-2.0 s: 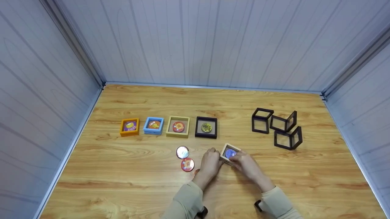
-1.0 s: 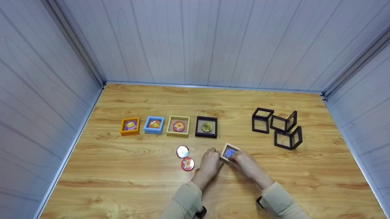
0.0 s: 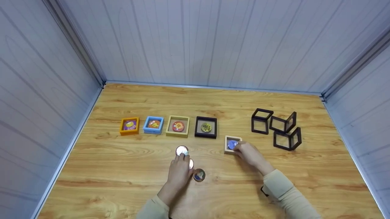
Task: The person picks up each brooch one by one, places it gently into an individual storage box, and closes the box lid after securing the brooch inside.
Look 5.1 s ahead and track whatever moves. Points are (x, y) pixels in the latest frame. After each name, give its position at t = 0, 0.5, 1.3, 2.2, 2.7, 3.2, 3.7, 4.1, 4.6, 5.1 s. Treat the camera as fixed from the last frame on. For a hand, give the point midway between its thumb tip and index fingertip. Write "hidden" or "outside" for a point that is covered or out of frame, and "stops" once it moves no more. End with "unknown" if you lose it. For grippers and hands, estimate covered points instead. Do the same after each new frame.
small cream box with blue brooch: (233, 145) (236, 136) (230, 127) stops
red and gold round brooch: (189, 164) (189, 164) (188, 165) (192, 167) (194, 167) (196, 170) stops
black hinged display box: (261, 121) (261, 121) (261, 121) (261, 121) (261, 121) (261, 121) (260, 123) (259, 125) (256, 133) (250, 145)
left hand: (189, 163) (188, 164) (186, 164) (192, 165) (194, 166) (197, 168) stops
right hand: (231, 151) (234, 143) (228, 134) (240, 121) (259, 110) (265, 111) (265, 114) (263, 118) (260, 125) (256, 136)

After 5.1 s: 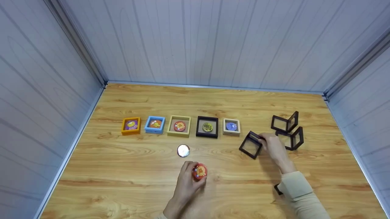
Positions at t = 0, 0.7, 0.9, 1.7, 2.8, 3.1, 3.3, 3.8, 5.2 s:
red and gold round brooch: (200, 171) (203, 171) (205, 171) (215, 168) (221, 163) stops
black hinged display box: (252, 145) (239, 155) (234, 157) (222, 161) stops
left hand: (200, 169) (203, 169) (205, 169) (215, 166) (220, 162) (220, 162) (221, 161) (214, 164) (212, 165)
right hand: (257, 136) (244, 148) (239, 150) (226, 155) (224, 155) (225, 155) (225, 155) (226, 155) (218, 170)

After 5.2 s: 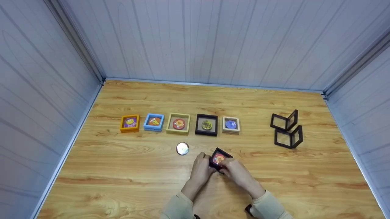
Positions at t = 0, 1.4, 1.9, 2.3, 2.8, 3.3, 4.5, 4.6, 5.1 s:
red and gold round brooch: (219, 159) (231, 158) (241, 153) (248, 147) (253, 138) (253, 132) (252, 126) stops
black hinged display box: (221, 159) (231, 157) (242, 153) (249, 147) (253, 138) (253, 131) (253, 126) stops
left hand: (211, 163) (199, 158) (184, 151) (182, 148) (182, 148) (182, 149) (184, 149) (185, 149) (188, 150)
right hand: (218, 168) (232, 166) (244, 160) (251, 153) (256, 144) (256, 137) (262, 127) (266, 127) (289, 125)

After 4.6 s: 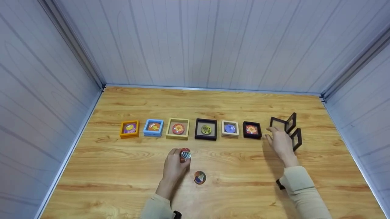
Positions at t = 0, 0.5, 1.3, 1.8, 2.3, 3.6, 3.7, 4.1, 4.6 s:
red brooch with teal stripes: (185, 155) (188, 155) (189, 158) (191, 159) (192, 159) (202, 164) (203, 164) (207, 165) (214, 165)
black hinged display box: (291, 141) (291, 141) (288, 141) (286, 145) (277, 149) (243, 155) (241, 155) (235, 156) (229, 157)
left hand: (184, 154) (187, 155) (189, 158) (190, 159) (191, 159) (201, 163) (202, 163) (206, 165) (213, 164)
right hand: (264, 130) (288, 128) (297, 138) (297, 142) (286, 145) (249, 147) (247, 147) (241, 147) (234, 148)

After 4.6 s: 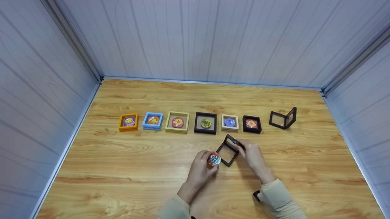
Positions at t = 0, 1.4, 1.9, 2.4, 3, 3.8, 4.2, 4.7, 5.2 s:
red brooch with teal stripes: (214, 159) (225, 155) (225, 154) (226, 154) (225, 153) (225, 153) (225, 153) (226, 153) (235, 155)
left hand: (213, 158) (224, 153) (224, 152) (223, 153) (219, 157) (218, 157) (219, 157) (217, 156) (207, 152)
right hand: (234, 142) (232, 143) (232, 143) (233, 143) (233, 145) (224, 159) (223, 161) (224, 162) (236, 161)

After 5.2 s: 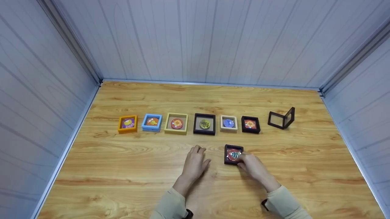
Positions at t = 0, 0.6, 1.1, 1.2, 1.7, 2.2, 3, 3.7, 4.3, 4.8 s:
red brooch with teal stripes: (234, 155) (250, 154) (265, 147) (266, 146) (271, 139) (273, 132) (272, 126) stops
black hinged display box: (234, 155) (250, 154) (264, 147) (266, 146) (270, 138) (273, 132) (272, 127) stops
left hand: (206, 153) (199, 168) (198, 171) (198, 171) (197, 171) (199, 166) (198, 165) (201, 167) stops
right hand: (235, 162) (252, 160) (266, 153) (268, 152) (274, 144) (275, 137) (273, 132) (289, 113) (288, 111) (291, 115)

